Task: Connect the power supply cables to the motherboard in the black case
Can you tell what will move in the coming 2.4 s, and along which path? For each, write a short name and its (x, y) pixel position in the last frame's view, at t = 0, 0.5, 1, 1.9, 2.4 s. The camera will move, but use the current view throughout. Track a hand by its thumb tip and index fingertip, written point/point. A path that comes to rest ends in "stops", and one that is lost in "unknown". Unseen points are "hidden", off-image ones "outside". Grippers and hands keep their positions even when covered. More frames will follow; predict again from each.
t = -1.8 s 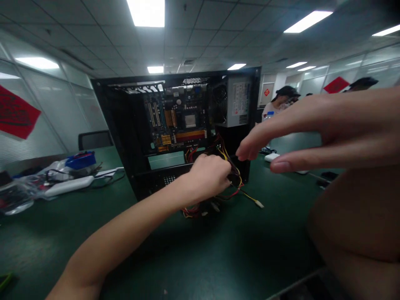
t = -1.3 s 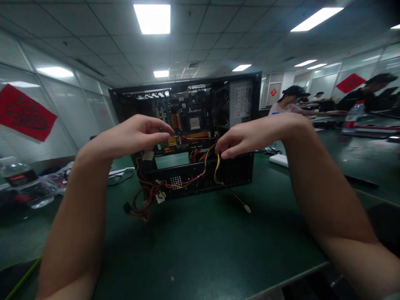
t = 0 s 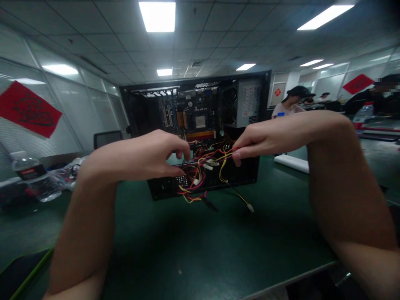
multicolored power cable bundle with white plugs: (200, 175) (197, 191) (197, 201) (247, 201) (228, 184)
left hand: (183, 173)/(191, 167) (191, 175)/(200, 181) (189, 180)/(197, 192) (187, 181)/(191, 185) (152, 175)/(146, 177)
right hand: (231, 158)/(237, 166) (213, 177)/(202, 177) (214, 191)/(207, 189) (245, 204)/(234, 203) (234, 139)/(228, 143)

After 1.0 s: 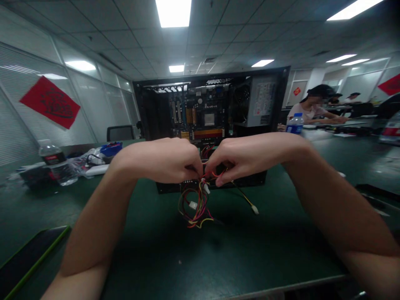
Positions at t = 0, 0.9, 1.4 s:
multicolored power cable bundle with white plugs: (200, 196) (251, 201) (232, 182)
left hand: (194, 175)/(200, 187) (192, 176)/(195, 181) (158, 167)/(153, 168)
right hand: (217, 188)/(211, 186) (249, 203)/(238, 201) (243, 137)/(236, 141)

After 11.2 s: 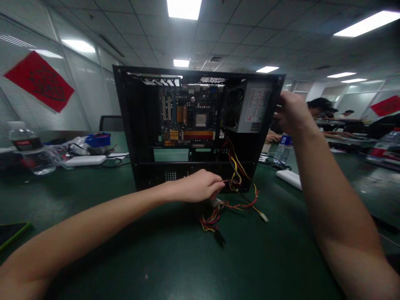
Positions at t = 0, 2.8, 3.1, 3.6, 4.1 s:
multicolored power cable bundle with white plugs: (225, 208) (212, 210) stops
main power cable with black 24-pin connector: hidden (195, 134) (199, 134) (216, 122) (196, 133)
right hand: (283, 92)/(269, 99) (207, 124)/(208, 124) (219, 120)/(217, 117) (200, 150)/(194, 140) (193, 142)/(195, 145)

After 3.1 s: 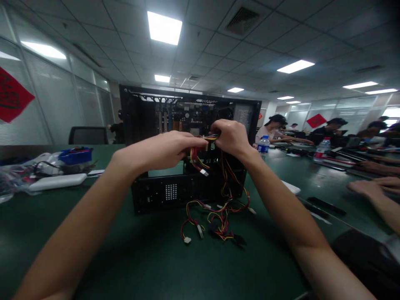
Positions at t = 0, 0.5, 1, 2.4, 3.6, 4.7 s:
main power cable with black 24-pin connector: (201, 148) (220, 139) (204, 148) (231, 132) (210, 135) (199, 165)
left hand: (186, 154)/(210, 145) (204, 162)/(198, 163) (197, 164)/(190, 170) (197, 163)/(207, 175) (206, 143)/(196, 158) (193, 164)/(190, 169)
right hand: (216, 135)/(213, 133) (209, 163)/(200, 154) (205, 157)/(203, 159) (228, 136)/(225, 133) (207, 138)/(205, 138) (199, 159)/(204, 165)

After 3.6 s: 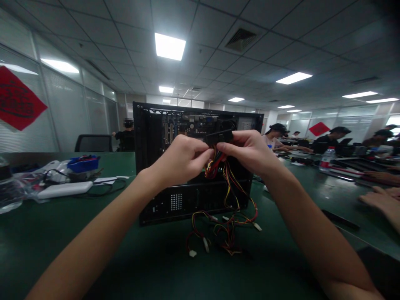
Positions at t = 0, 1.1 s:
main power cable with black 24-pin connector: (217, 147) (204, 173)
left hand: (213, 154)/(204, 168) (197, 173)/(195, 177)
right hand: (215, 149)/(212, 148) (203, 167)/(209, 173)

